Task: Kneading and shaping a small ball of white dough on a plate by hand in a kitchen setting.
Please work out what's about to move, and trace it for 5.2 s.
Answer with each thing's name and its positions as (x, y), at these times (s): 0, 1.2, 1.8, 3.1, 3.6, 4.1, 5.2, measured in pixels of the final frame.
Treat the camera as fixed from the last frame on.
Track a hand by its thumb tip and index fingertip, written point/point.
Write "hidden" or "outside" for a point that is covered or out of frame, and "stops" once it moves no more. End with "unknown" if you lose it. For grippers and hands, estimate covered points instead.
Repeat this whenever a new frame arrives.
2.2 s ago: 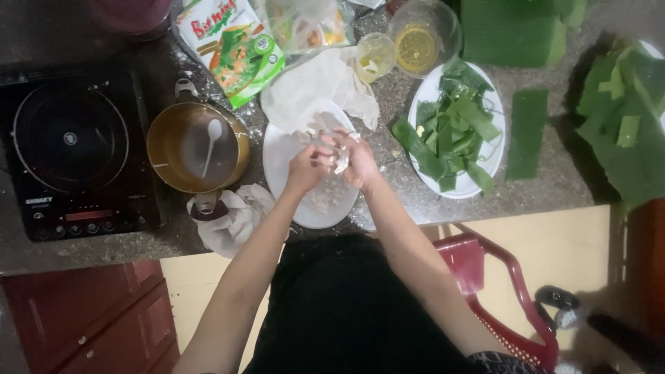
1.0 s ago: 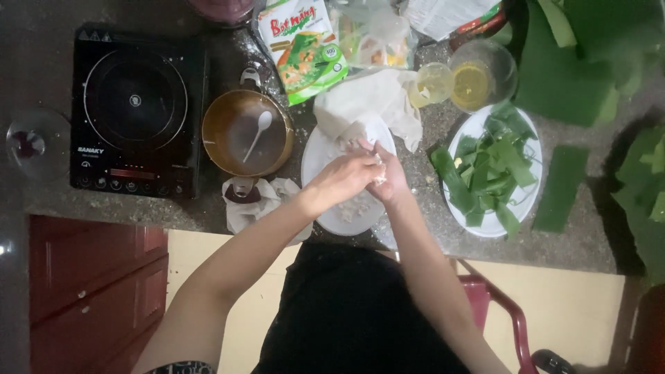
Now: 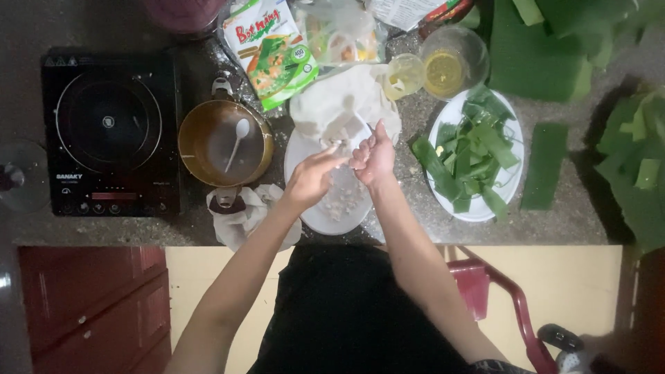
white dough: (355, 158) (355, 165) (344, 157) (348, 153) (349, 155) (346, 157) (331, 148)
left hand: (329, 168)/(348, 157) (341, 138)/(332, 124) (347, 158)/(348, 143) (346, 162)/(350, 136) (348, 167)/(358, 134) (340, 140)/(349, 131) (329, 127)/(337, 139)
right hand: (382, 120)/(373, 144) (363, 144)/(356, 146) (352, 115)/(348, 143) (373, 124)/(345, 136) (369, 119)/(336, 134) (353, 123)/(345, 144) (335, 133)/(328, 117)

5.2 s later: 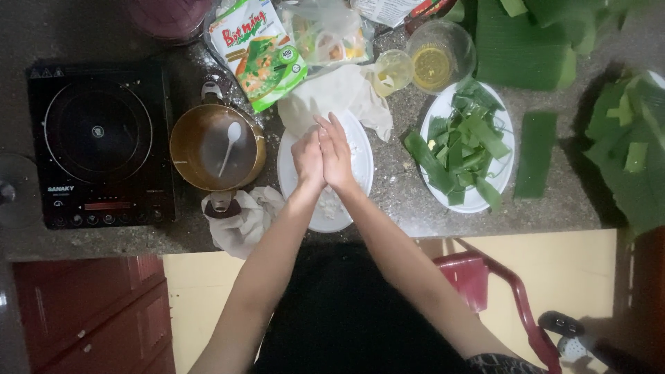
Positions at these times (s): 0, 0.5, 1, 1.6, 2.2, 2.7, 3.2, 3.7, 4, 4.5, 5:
white dough: (322, 148) (331, 141) (345, 160) (322, 156) (326, 145) (328, 145) (322, 136) (326, 135) (321, 136) (325, 139) (328, 141)
left hand: (319, 127)/(327, 138) (315, 116)/(333, 129) (329, 190)/(312, 147) (343, 206)/(315, 167) (347, 196)/(337, 152) (354, 152)/(348, 132) (333, 166)/(301, 142) (324, 161)/(312, 141) (315, 154)/(309, 151) (318, 149)/(312, 150) (311, 139)/(313, 128)
right hand: (325, 132)/(317, 116) (351, 120)/(328, 121) (352, 135)/(345, 143) (356, 191)/(372, 175) (363, 184)/(362, 184) (358, 196)/(361, 200) (360, 160)/(377, 141) (343, 160)/(340, 142) (335, 160)/(336, 128) (328, 163)/(334, 152) (340, 157)/(343, 145)

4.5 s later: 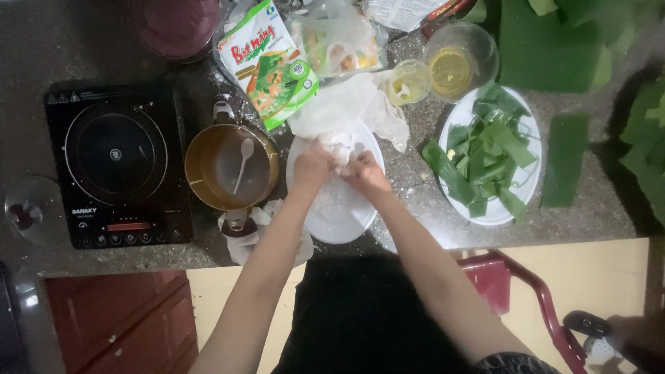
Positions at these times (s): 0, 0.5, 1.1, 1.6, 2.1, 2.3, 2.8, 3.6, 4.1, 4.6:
white dough: (338, 152) (341, 156) (343, 152) (339, 153) (351, 151) (353, 145) (354, 153) (360, 143) (362, 154) (353, 173)
left hand: (330, 161)/(324, 162) (323, 156)/(325, 143) (343, 175)/(351, 163) (332, 157)/(337, 142) (371, 146)/(360, 135) (376, 149)/(367, 124) (375, 161)/(364, 129) (380, 129)/(362, 117) (392, 149)/(364, 121) (365, 209)/(363, 159)
right hand: (342, 176)/(348, 164) (354, 169)/(356, 157) (344, 175)/(344, 145) (335, 176)/(338, 160) (371, 178)/(382, 146) (384, 173)/(390, 161) (386, 174)/(384, 176) (386, 175)/(384, 174) (387, 172)/(383, 170) (386, 176)/(384, 180)

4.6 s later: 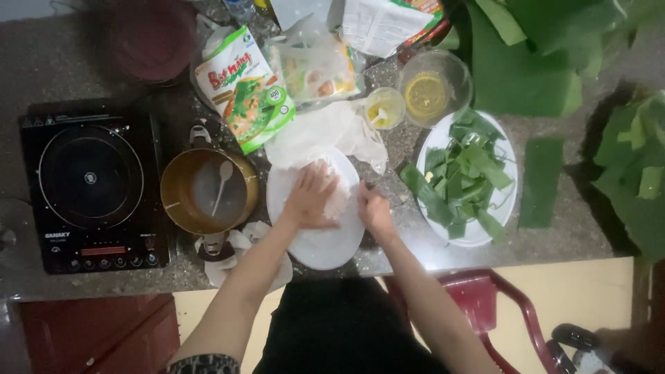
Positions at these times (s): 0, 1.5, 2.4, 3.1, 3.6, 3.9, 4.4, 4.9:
white dough: (327, 193) (324, 178) (324, 177) (325, 178) (324, 182) (318, 177) (324, 184) (330, 193)
left hand: (341, 228)/(339, 178) (326, 195)/(308, 178) (307, 177)/(312, 179) (332, 199)/(329, 202) (327, 198)/(323, 195) (319, 178)/(320, 168) (357, 184)/(334, 156) (362, 204)/(344, 170)
right hand: (362, 195)/(360, 199) (332, 193)/(339, 179) (338, 213)/(336, 209) (335, 212)/(334, 207) (328, 198)/(329, 198) (331, 189)/(329, 177) (355, 192)/(357, 187) (354, 203)/(355, 197)

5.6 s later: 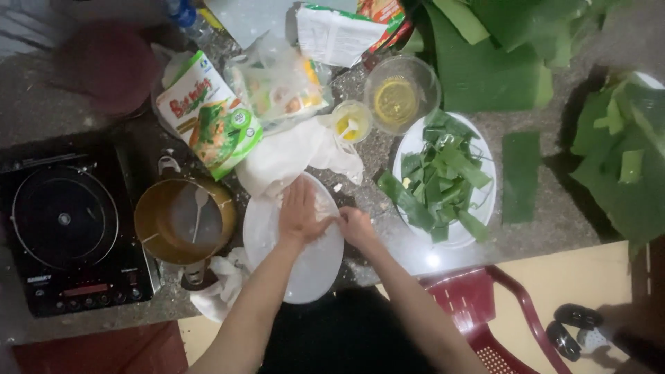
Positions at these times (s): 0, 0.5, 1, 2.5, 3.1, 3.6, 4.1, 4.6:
white dough: (306, 211) (303, 213) (304, 207) (301, 211) (307, 213) (304, 228) (306, 220) (300, 215)
left hand: (335, 220)/(310, 184) (301, 214)/(295, 196) (291, 221)/(294, 192) (295, 210)/(294, 198) (302, 208)/(302, 200) (309, 262)/(305, 216) (306, 273)/(298, 228) (294, 197)/(294, 196)
right hand: (335, 218)/(336, 214) (343, 188)/(340, 187) (312, 233)/(312, 209) (306, 258)/(309, 228) (301, 259)/(299, 230) (312, 265)/(308, 222) (321, 229)/(317, 205) (301, 232)/(300, 208)

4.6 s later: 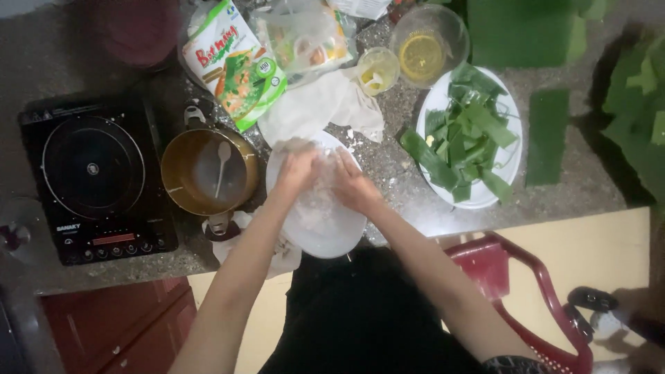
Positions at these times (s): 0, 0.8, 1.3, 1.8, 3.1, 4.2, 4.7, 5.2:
white dough: (324, 175) (327, 180) (325, 188) (326, 192) (314, 181) (306, 187) (312, 173) (312, 177)
left hand: (317, 158)/(316, 158) (332, 191)/(326, 178) (340, 184)/(325, 152) (323, 227)/(324, 173) (308, 206)/(310, 188) (315, 146)/(312, 139) (310, 199)/(311, 185) (326, 217)/(320, 185)
right hand: (325, 190)/(325, 165) (329, 200)/(328, 175) (320, 227)/(330, 194) (318, 221)/(330, 188) (317, 195)/(327, 174) (312, 209)/(316, 175) (319, 196)/(318, 166) (321, 204)/(318, 183)

